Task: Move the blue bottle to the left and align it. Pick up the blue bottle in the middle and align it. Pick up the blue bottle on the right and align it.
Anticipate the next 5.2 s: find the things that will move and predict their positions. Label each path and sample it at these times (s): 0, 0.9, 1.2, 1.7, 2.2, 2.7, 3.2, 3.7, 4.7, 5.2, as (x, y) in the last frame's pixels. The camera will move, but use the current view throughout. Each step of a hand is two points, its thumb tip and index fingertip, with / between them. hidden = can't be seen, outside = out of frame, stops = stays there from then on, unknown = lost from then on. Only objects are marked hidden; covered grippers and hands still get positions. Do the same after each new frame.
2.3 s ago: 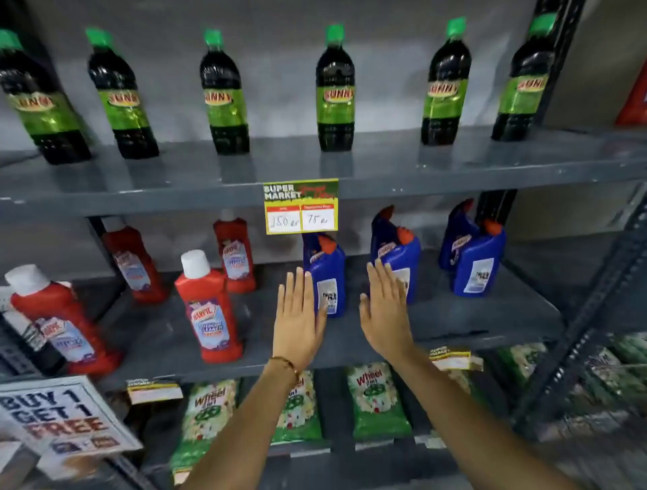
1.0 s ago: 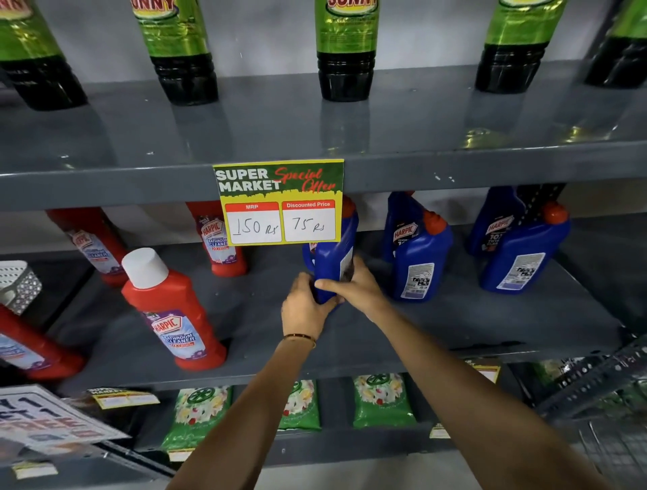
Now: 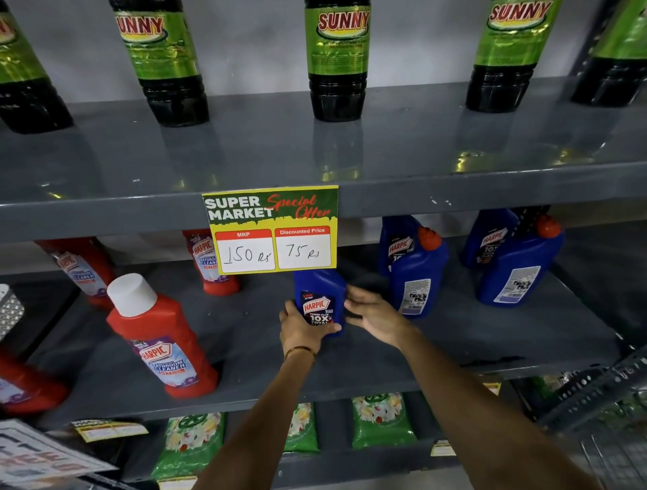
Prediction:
blue Harpic bottle with orange cap: (418, 276) (418, 276) (419, 275) (440, 258) (445, 274) (427, 277) (423, 278) stops
blue Harpic bottle with orange cap: (521, 265) (521, 265) (521, 265) (521, 265) (521, 265) (521, 265) (521, 265) (516, 264) (545, 265) (526, 261)
left hand: (343, 326)/(301, 306) (401, 318)/(369, 293) (412, 311)/(391, 282) (442, 298)/(420, 288) (432, 310)/(420, 286) (425, 310)/(403, 294) (448, 324)/(417, 320) (509, 303)/(474, 274) (536, 299)/(529, 277) (519, 290)/(501, 278)
right hand: (343, 304)/(334, 286) (426, 305)/(440, 290) (429, 299)/(427, 282) (418, 286)/(421, 261) (460, 272)/(431, 263) (448, 276)/(435, 260) (493, 302)/(490, 298) (524, 286)/(531, 268) (567, 272)/(528, 257) (550, 257)/(537, 239)

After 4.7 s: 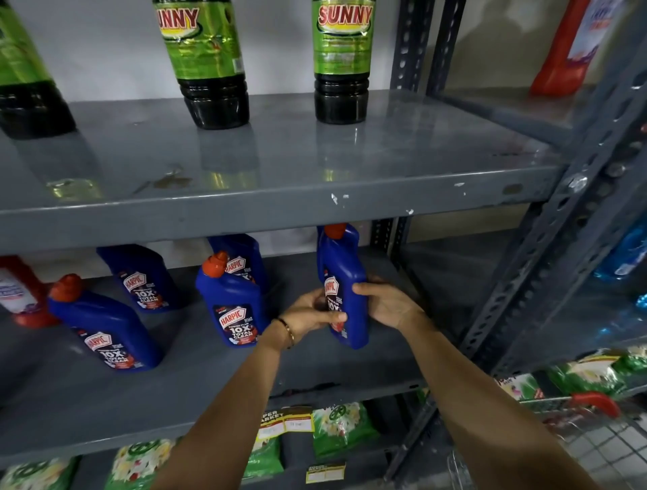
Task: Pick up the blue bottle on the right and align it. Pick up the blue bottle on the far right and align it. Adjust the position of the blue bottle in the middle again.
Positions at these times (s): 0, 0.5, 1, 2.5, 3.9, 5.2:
blue Harpic bottle with orange cap: (231, 303) (231, 303) (231, 303) (231, 303) (236, 306) (240, 350)
blue Harpic bottle with orange cap: (344, 287) (345, 280) (349, 283) (371, 331) stops
left hand: (346, 322)/(348, 297) (344, 310)/(330, 297) (341, 318)/(330, 308) (361, 375)/(344, 357) (224, 336)/(220, 327) (167, 397)/(159, 379)
right hand: (346, 297)/(334, 277) (367, 275)/(361, 256) (363, 310)/(358, 298) (388, 358)/(388, 343) (253, 327)/(260, 312) (256, 395)/(279, 375)

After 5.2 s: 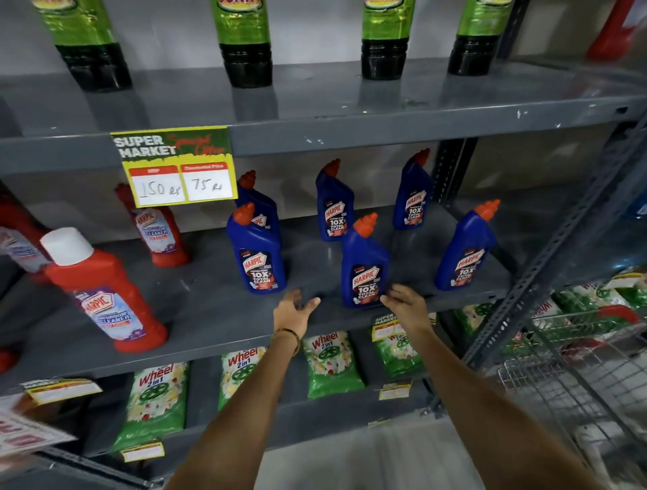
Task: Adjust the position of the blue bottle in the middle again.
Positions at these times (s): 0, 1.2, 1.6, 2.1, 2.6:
blue Harpic bottle with orange cap: (257, 254) (257, 257) (258, 277) (257, 283) (249, 287)
left hand: (320, 298)/(301, 291) (250, 281)/(239, 270) (248, 302)/(235, 291) (249, 308)/(235, 298) (228, 304)/(195, 279)
right hand: (381, 299)/(390, 288) (277, 273)/(282, 265) (277, 294)/(284, 283) (277, 299)/(286, 288) (281, 297)/(296, 268)

